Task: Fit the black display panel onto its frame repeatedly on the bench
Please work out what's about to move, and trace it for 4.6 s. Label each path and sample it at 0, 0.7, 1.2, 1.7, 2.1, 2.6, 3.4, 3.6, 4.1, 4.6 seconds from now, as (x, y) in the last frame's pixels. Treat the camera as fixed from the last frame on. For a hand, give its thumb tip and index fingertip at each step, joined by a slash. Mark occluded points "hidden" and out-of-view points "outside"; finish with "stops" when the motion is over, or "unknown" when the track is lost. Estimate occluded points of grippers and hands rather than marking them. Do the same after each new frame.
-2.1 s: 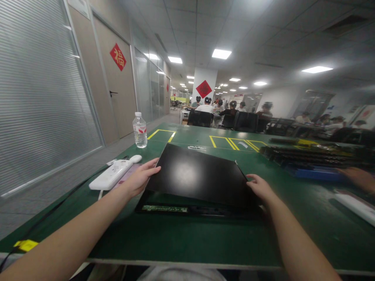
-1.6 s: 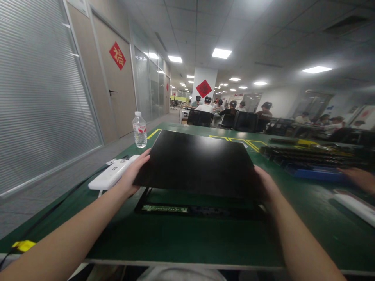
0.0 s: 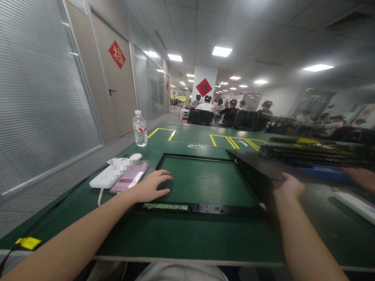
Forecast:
black display panel: (264, 165) (262, 165) (261, 165) (261, 165) (261, 164) (261, 163) hidden hidden (208, 158) (205, 160)
left hand: (169, 191)/(173, 181) (170, 191)/(173, 182) (170, 191)/(174, 183) (169, 191)/(174, 182) (169, 191)/(174, 182) (169, 191)/(174, 182) (161, 163)/(159, 153) (159, 160)/(160, 156) (159, 164)/(156, 156) (162, 168)/(157, 162)
right hand: (280, 175)/(291, 175) (272, 178)/(277, 177) (270, 177)/(277, 177) (268, 178)/(275, 176) (267, 178)/(273, 176) (269, 174)/(275, 173) unknown

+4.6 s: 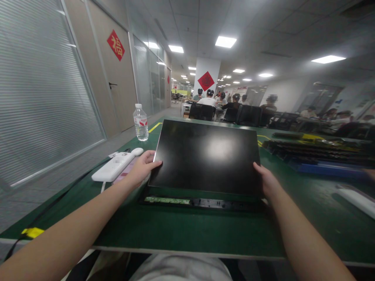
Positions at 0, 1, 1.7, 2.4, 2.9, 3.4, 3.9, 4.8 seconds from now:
black display panel: (207, 155) (206, 164) (205, 166) (205, 165) (205, 165) (206, 162) (206, 164) (206, 168)
left hand: (164, 162)/(159, 156) (170, 168)/(163, 161) (169, 168)/(163, 161) (169, 168)/(162, 161) (169, 168)/(163, 158) (168, 167)/(162, 155) (168, 167)/(162, 155) (168, 170)/(164, 159)
right hand: (251, 165)/(248, 163) (248, 167)/(245, 170) (246, 166)/(242, 170) (247, 167)/(243, 170) stops

